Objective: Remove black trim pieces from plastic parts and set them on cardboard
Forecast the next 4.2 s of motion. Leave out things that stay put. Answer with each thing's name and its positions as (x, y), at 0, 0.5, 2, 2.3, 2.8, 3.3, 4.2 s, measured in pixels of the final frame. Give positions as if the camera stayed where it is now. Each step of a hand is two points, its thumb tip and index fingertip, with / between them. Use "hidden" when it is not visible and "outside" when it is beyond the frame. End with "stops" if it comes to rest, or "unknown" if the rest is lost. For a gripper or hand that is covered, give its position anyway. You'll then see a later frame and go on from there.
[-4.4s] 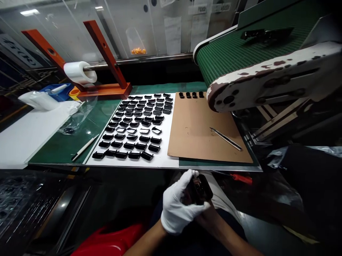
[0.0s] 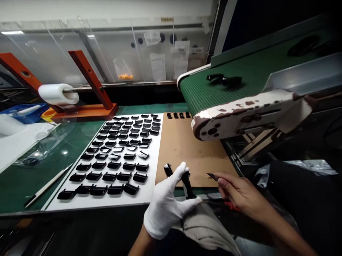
craft knife with pale handle: (215, 178) hidden (278, 219) (288, 223) (289, 227) (292, 228) (232, 228)
glossy black plastic part: (187, 185) (201, 225) (204, 228) (208, 231) (209, 231) (209, 229) (208, 219)
left hand: (197, 198)/(183, 164) (219, 250)/(196, 188) (219, 245)/(201, 193) (222, 250)/(203, 191) (225, 254)/(205, 194) (225, 249)/(206, 194) (224, 245)/(198, 185)
right hand: (218, 178)/(209, 178) outside/(224, 232) outside/(225, 230) outside/(226, 230) outside/(225, 231) outside/(224, 229) outside/(228, 241)

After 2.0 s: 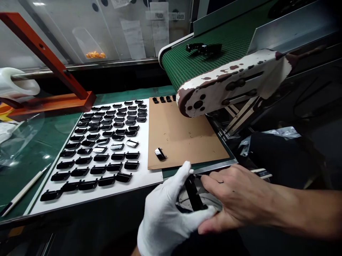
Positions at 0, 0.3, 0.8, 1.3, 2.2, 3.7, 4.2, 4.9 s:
craft knife with pale handle: (258, 173) (265, 174) (266, 177) (268, 177) (218, 188) hidden hidden (221, 201)
glossy black plastic part: (193, 194) (197, 196) (198, 196) (198, 194) (196, 186) (168, 165) (174, 173) (187, 191)
left hand: (208, 205)/(189, 164) (210, 209)/(190, 162) (213, 211)/(192, 164) (213, 207)/(193, 164) (211, 204)/(186, 157) (178, 172)/(167, 148) unknown
right hand: (200, 235)/(213, 193) (201, 242)/(213, 192) (205, 239)/(212, 193) (205, 236)/(212, 192) (204, 231)/(215, 200) unknown

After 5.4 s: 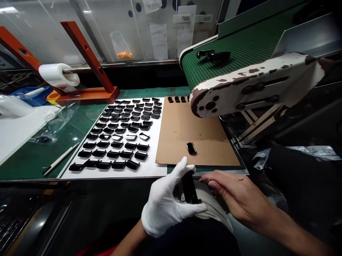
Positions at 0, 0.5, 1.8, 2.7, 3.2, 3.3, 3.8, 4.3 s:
craft knife with pale handle: (206, 181) hidden (260, 187) (213, 191) (202, 187) (200, 186) hidden hidden
glossy black plastic part: (189, 187) (193, 196) (194, 191) (185, 185) (191, 191) (193, 193) (193, 195) (190, 190)
left hand: (206, 211)/(186, 159) (212, 223)/(189, 164) (211, 206)/(189, 165) (204, 209)/(179, 161) (209, 212)/(190, 162) (209, 212)/(191, 163) (208, 212)/(190, 164) (208, 206)/(189, 164)
right hand: (211, 186)/(200, 184) (191, 242)/(203, 190) (196, 225)/(207, 193) (198, 221)/(200, 193) (191, 236)/(201, 193) (192, 239)/(200, 194) (193, 239)/(192, 186) (193, 224)/(193, 189)

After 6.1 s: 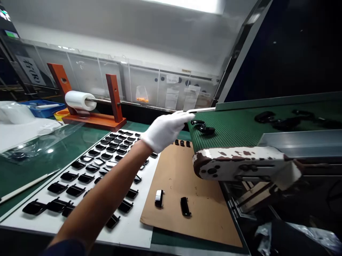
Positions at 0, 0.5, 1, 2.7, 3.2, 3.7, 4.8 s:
glossy black plastic part: (197, 123) (192, 126) hidden outside outside outside (189, 210)
glossy black plastic part: (208, 131) (201, 125) outside outside outside outside hidden
left hand: (182, 128)/(194, 119) (187, 130)/(195, 129) outside outside outside outside (194, 221)/(193, 200)

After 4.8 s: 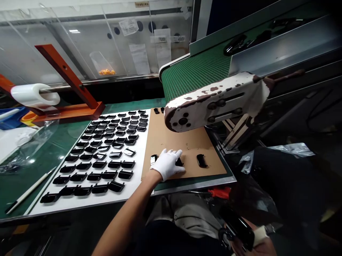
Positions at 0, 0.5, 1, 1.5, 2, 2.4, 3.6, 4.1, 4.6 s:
craft knife with pale handle: hidden hidden (219, 214) (210, 220) (205, 218) (201, 221) (192, 227) (295, 194) (231, 190)
glossy black plastic part: (179, 163) (166, 162) stops
glossy black plastic part: hidden hidden (195, 226) (183, 226) (182, 229) (172, 231) hidden (163, 209) (164, 213)
black plastic sprue trim piece: hidden hidden (208, 214) (198, 228) (196, 225) hidden hidden hidden hidden
left hand: (184, 169)/(182, 155) (169, 169)/(170, 156) outside/(183, 189) outside/(193, 199) (188, 242)/(187, 201) (172, 230)/(179, 206) (175, 226)/(182, 212) (173, 218)/(166, 188) (178, 226)/(166, 187)

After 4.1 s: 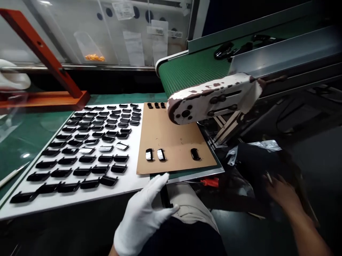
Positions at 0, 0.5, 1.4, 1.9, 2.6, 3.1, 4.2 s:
craft knife with pale handle: (269, 179) (225, 176) (234, 199) (235, 196) (236, 191) (236, 192) (226, 192)
glossy black plastic part: (165, 197) (166, 200) (171, 218) (173, 216) (175, 215) (177, 212) (172, 207)
left hand: (173, 204)/(167, 177) (179, 211)/(168, 176) (188, 236)/(168, 180) (188, 232)/(170, 181) (189, 227)/(175, 183) (191, 223)/(176, 181) (185, 217)/(169, 180)
right hand: (265, 173)/(264, 177) (223, 185)/(218, 187) outside/(188, 209) outside/(190, 207) (180, 252)/(192, 202) (181, 247)/(194, 205) (178, 239)/(191, 210)

